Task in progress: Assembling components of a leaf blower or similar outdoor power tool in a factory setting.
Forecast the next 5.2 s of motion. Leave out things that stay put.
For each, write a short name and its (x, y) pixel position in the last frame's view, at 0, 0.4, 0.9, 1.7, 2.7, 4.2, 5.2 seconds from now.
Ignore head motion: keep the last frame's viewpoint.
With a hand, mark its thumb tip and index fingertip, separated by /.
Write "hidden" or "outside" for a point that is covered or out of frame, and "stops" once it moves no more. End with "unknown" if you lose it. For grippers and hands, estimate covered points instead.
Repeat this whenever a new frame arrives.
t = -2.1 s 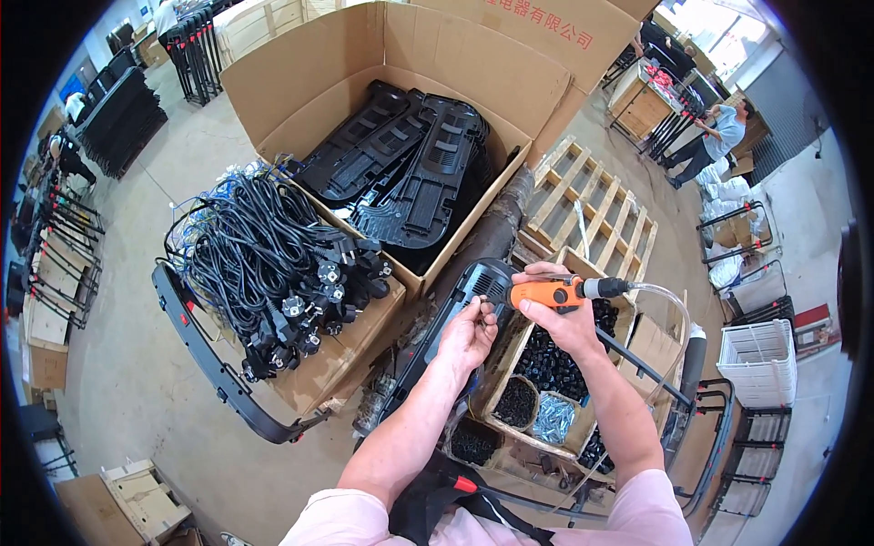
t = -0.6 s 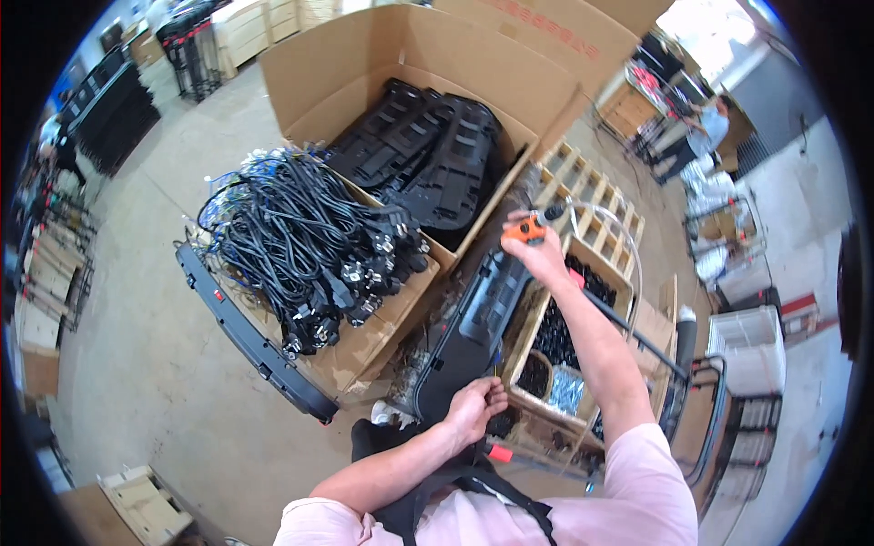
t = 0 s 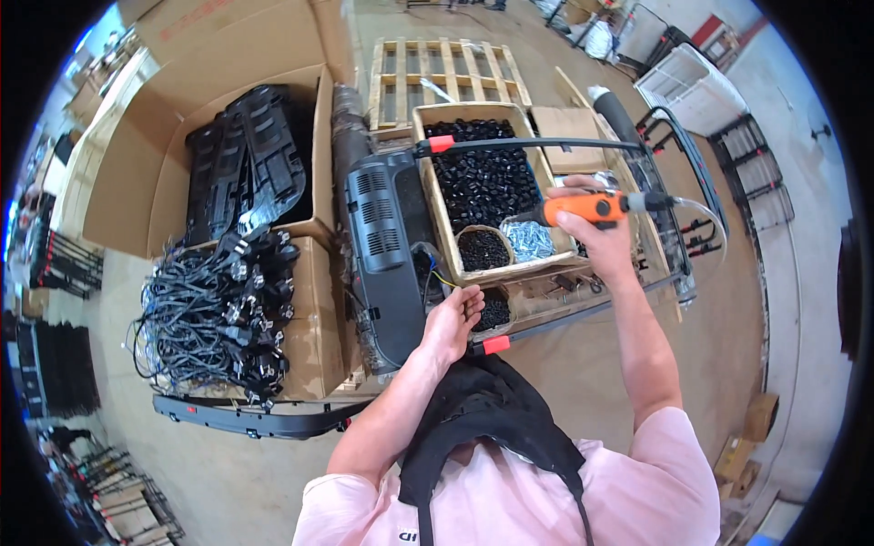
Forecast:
orange pneumatic screwdriver: (584, 209) (635, 240) (618, 257) (534, 199) (528, 208) stops
small black plastic clip: hidden hidden hidden (473, 210) (496, 296) (479, 291) (374, 306)
small black plastic clip: hidden hidden hidden (470, 216) (494, 311) (469, 318) (418, 368)
left hand: (458, 289)/(479, 291) (479, 277)/(480, 282) (454, 184)/(443, 171) (461, 199)/(469, 201) (492, 293)/(494, 287) (462, 302)/(472, 299) (420, 366)/(419, 349)
right hand: (559, 215)/(565, 182) (621, 243)/(628, 217) (606, 257)/(606, 237) (520, 204)/(523, 190) (525, 246)/(525, 248) (495, 284)/(488, 282) (381, 310)/(375, 300)

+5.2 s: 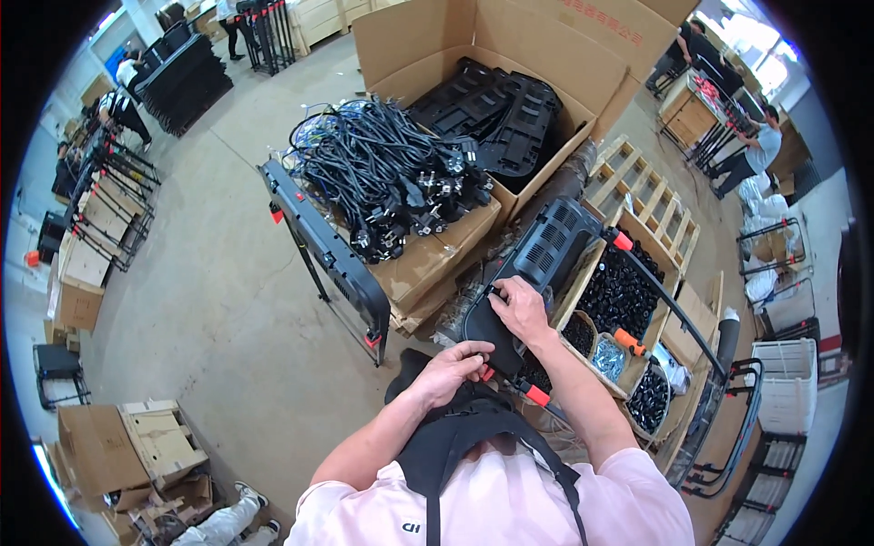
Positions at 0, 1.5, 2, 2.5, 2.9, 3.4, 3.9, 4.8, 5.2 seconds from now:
small black plastic clip: (477, 358) (516, 331) (520, 319) hidden hidden hidden hidden hidden hidden
left hand: (482, 357)/(490, 348) (507, 331)/(516, 336) (505, 316)/(519, 326) (490, 337)/(504, 344) (474, 341)/(488, 346) (504, 356)/(514, 362) (530, 358)/(536, 362) (565, 319)/(574, 328) (571, 317)/(582, 320)
right hand: (494, 298)/(498, 287) (518, 319)/(518, 316) (520, 324)/(522, 308) (541, 225)/(543, 215) (540, 225)/(545, 218) (572, 334)/(570, 331) (559, 345)/(549, 333) (583, 334)/(580, 327) (589, 333)/(588, 322)

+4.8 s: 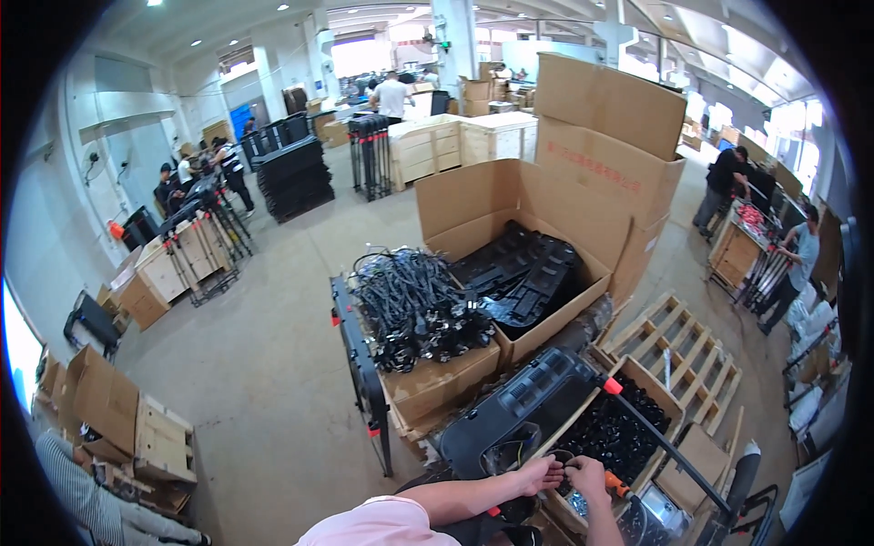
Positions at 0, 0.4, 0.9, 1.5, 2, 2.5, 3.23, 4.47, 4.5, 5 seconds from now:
orange pneumatic screwdriver: (615, 483) (615, 483) (615, 482) (603, 464) (610, 448) (623, 461) (587, 454) (579, 366) (582, 363) (576, 351)
handful of small black screws: (564, 468) (560, 471) (559, 473) (529, 476) (516, 486) (518, 484) (540, 449) (541, 433) (542, 435) (531, 437)
left hand: (554, 457)/(562, 467) (563, 458)/(572, 461) (566, 458)/(576, 461) (536, 461)/(544, 462) (525, 470)/(533, 473) (524, 468)/(533, 471) (545, 426)/(550, 435) (542, 414)/(552, 417) (542, 416)/(552, 420) (536, 419)/(546, 424)
right hand: (568, 472)/(568, 466) (568, 467)/(571, 458) (614, 490)/(608, 494) (592, 463)/(609, 452) (595, 449)/(612, 439) (607, 459)/(621, 450) (574, 449)/(594, 433) (565, 368)/(585, 357) (566, 364)/(585, 354) (562, 354)/(579, 343)

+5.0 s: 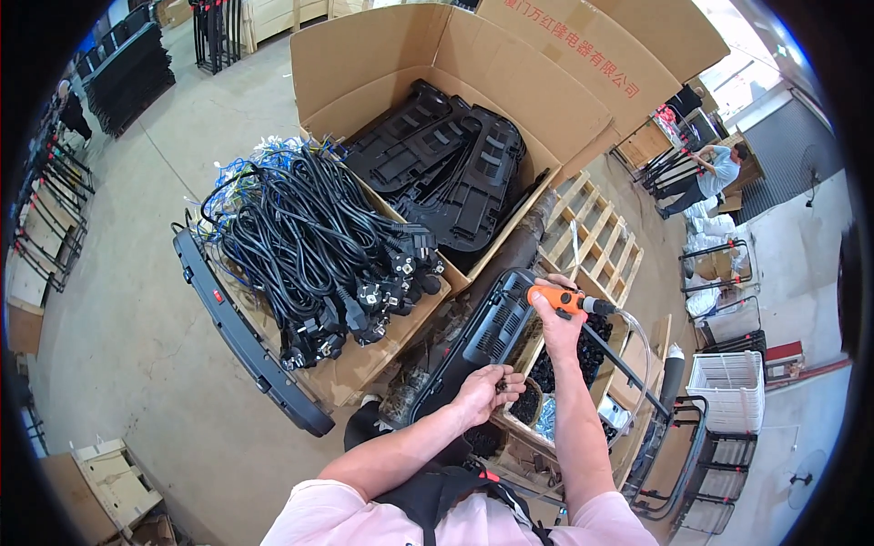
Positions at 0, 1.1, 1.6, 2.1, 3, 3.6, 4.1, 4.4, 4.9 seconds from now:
orange pneumatic screwdriver: (557, 298) (545, 277) (566, 342) (561, 341) (544, 304) (546, 349) (537, 410) (529, 408) (510, 391)
handful of small black screws: (500, 388) (492, 360) (489, 344) (489, 345) (481, 400) (456, 405) (456, 404) (457, 407) (455, 428)
left hand: (502, 366)/(513, 370) (492, 335)/(503, 339) (484, 318)/(497, 321) (484, 319)/(498, 320) (490, 378)/(502, 382) (457, 379)/(469, 384) (449, 380)/(462, 381) (451, 387)/(467, 385) (457, 406)/(469, 411)
right hand: (536, 296)/(552, 278) (520, 282)/(530, 265) (546, 339)/(560, 316) (539, 339)/(555, 316) (518, 303)/(528, 288) (524, 351)/(538, 324) (516, 413)/(528, 382) (507, 411)/(520, 381) (486, 395)/(501, 365)

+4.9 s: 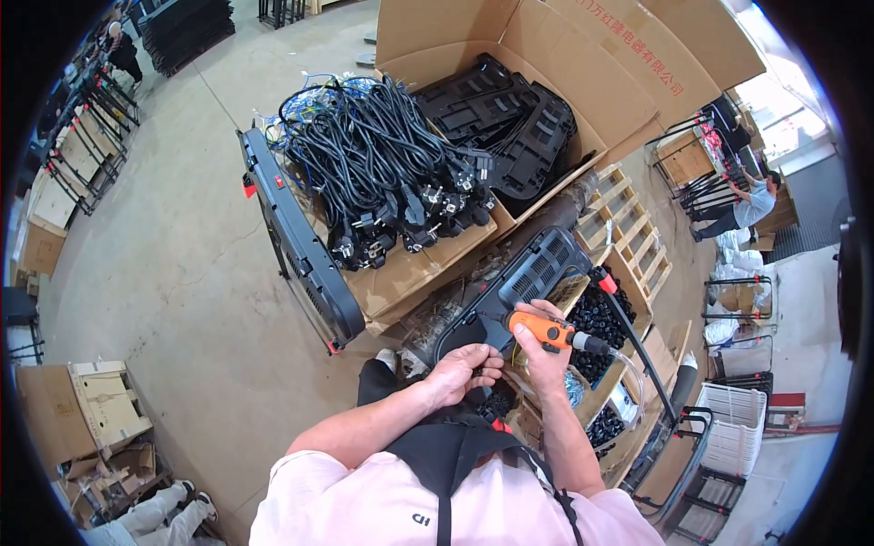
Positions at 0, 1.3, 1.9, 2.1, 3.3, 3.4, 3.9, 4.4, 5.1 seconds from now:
orange pneumatic screwdriver: (542, 330) (547, 368) (543, 372) (541, 370) (505, 347) (504, 347) (581, 419) (536, 524) (512, 447)
handful of small black screws: (478, 370) (460, 360) (465, 358) (464, 357) (467, 371) (470, 377) (480, 379) (556, 360) hidden
left hand: (485, 346)/(495, 355) (462, 336)/(473, 336) (462, 334)/(473, 333) (462, 334)/(474, 333) (471, 351)/(485, 355) (474, 358)/(487, 362) (488, 366)/(503, 370) (565, 340)/(572, 355) (501, 417)/(478, 412)
right hand: (519, 329)/(537, 304) (520, 369)/(538, 338) (521, 369)/(538, 342) (516, 369)/(535, 341) (481, 345)/(490, 327) (479, 345)/(488, 326) (555, 416)/(581, 395) (524, 517)/(535, 511) (513, 442)/(508, 440)

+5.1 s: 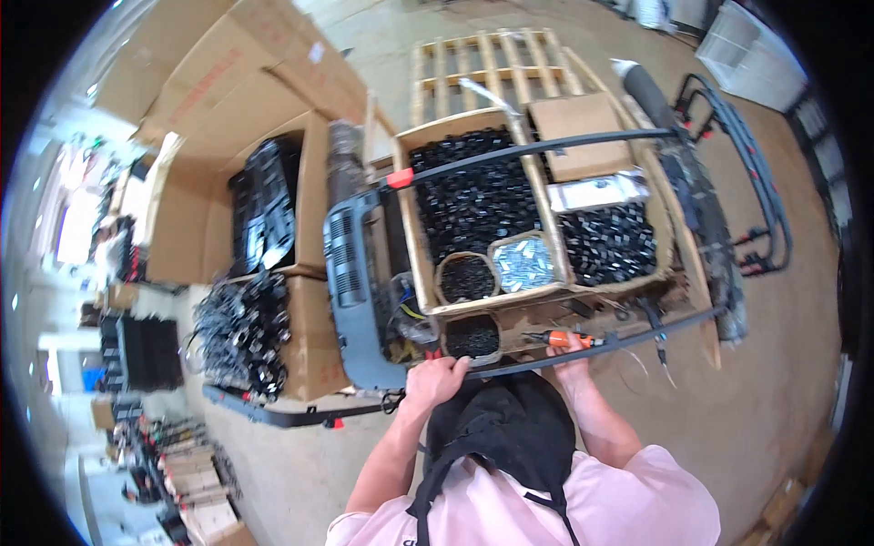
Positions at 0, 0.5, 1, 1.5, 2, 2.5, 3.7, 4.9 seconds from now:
orange pneumatic screwdriver: (569, 340) (547, 328) stops
black vented housing with tubular frame and red clips: (351, 298) (353, 302) (363, 297) (390, 273) (275, 313) (195, 361) (334, 386) (307, 362)
left hand: (466, 361)/(454, 371) (463, 359)/(455, 374) (467, 351)/(461, 357) (480, 360)/(495, 362) (409, 426)/(420, 417) (268, 476)/(267, 468) (269, 406)/(264, 403) (369, 423)/(371, 423)
right hand: (570, 333)/(566, 335) (545, 370)/(540, 375) (505, 196)/(501, 177) (474, 146)/(494, 140) (403, 67)/(427, 50) (289, 517)/(274, 498) (383, 438)/(374, 431) (486, 443)/(496, 436)

